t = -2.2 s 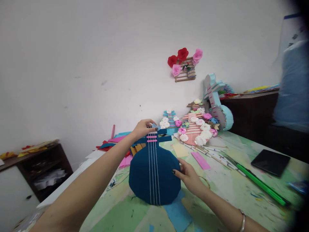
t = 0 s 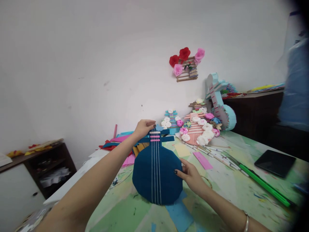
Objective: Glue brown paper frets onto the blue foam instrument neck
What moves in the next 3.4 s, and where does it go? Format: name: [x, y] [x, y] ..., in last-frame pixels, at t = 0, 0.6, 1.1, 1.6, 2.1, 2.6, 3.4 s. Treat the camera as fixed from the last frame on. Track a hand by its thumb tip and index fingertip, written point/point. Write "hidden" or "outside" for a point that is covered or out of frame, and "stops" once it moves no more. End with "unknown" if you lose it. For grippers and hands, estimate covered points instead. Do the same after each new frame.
dark blue craft lute with white strings: [157, 169] [164, 156] [161, 156] [162, 156] [160, 156] [179, 132] [166, 126]
left hand: [155, 127]/[156, 122] [153, 167]/[152, 161] [152, 170]/[152, 165] [152, 170]/[153, 165] [151, 168]/[151, 164] [153, 169]/[152, 168] [154, 166]/[154, 169]
right hand: [173, 170]/[172, 163] [181, 159]/[180, 153] [180, 162]/[180, 162] [181, 163]/[181, 165] [179, 168]/[180, 162] [194, 141]/[194, 141] [179, 131]/[180, 130]

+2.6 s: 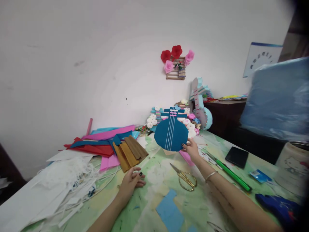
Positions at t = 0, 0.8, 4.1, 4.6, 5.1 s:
dark blue craft lute with white strings: [171, 131] [157, 125] [154, 126] stops
light blue paper piece: [169, 211] hidden [88, 207] [88, 202] [167, 194]
left hand: [143, 171]/[140, 170] [142, 168]/[142, 171] [87, 226]/[90, 223] [74, 211]/[73, 209] [168, 211]/[167, 214]
right hand: [181, 140]/[181, 140] [165, 130]/[167, 128] unknown

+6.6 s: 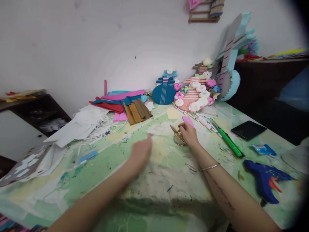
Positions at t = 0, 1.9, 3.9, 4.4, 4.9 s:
light blue paper piece: hidden hidden [120, 134] [142, 140] [102, 146]
left hand: [146, 146]/[149, 136] [169, 202]/[178, 201] [80, 145]/[85, 140] [84, 147]/[90, 141] [84, 147]/[89, 142]

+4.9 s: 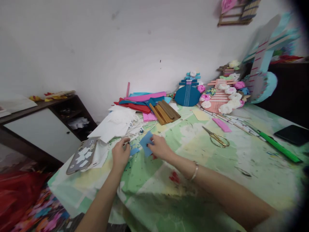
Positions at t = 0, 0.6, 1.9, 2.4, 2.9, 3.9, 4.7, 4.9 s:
light blue paper piece: [147, 144] [146, 155] [152, 140] stops
gold-handled scissors: [215, 137] [215, 137] [223, 139] [239, 132] [242, 134] [248, 138] stops
golden-brown crepe paper sheet: [160, 115] [160, 115] [160, 115] [159, 111] [153, 114] [197, 131] [194, 125] [194, 122]
right hand: [149, 145]/[149, 144] [146, 157]/[143, 161] [217, 135]/[219, 135] [237, 132]/[241, 130] [229, 127]/[228, 129] [221, 130]/[209, 126] [221, 127]/[216, 124] [222, 126]/[217, 124]

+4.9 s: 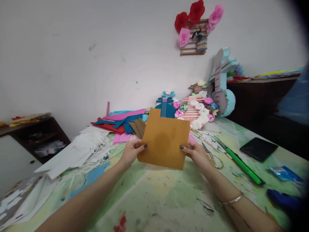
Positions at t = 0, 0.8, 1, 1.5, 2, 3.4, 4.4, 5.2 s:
golden-brown crepe paper sheet: [165, 141] [162, 141] [163, 142] [161, 139] [154, 159] [153, 168] [152, 152] [153, 155]
left hand: [149, 145]/[147, 145] [147, 146]/[146, 143] [147, 147]/[146, 145] [139, 146]/[142, 141] [144, 171]/[148, 172] [144, 160]/[148, 157] [158, 174]/[159, 162] [139, 169]/[140, 171]
right hand: [180, 147]/[180, 144] [182, 145]/[182, 145] [182, 145]/[183, 145] [181, 148]/[187, 130] [182, 164]/[178, 165] unknown

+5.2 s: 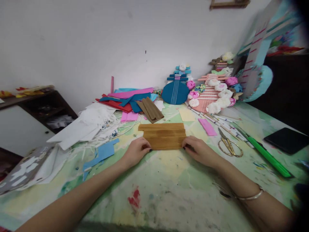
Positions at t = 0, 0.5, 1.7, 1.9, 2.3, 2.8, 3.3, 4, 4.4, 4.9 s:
left hand: [149, 149]/[150, 151] [147, 146]/[147, 148] [148, 149]/[150, 150] [148, 148]/[150, 149] [148, 147]/[150, 149] [153, 148]/[153, 150] [160, 150]/[159, 151] [156, 147]/[155, 150] [150, 146]/[149, 149] [147, 146]/[148, 146]
right hand: [187, 147]/[183, 149] [189, 148]/[184, 148] [186, 149]/[182, 150] [182, 148]/[182, 151] [175, 148]/[175, 151] [173, 148]/[174, 150] [170, 149]/[170, 150] [176, 147]/[176, 151] [184, 148]/[184, 151] [185, 148]/[182, 149]

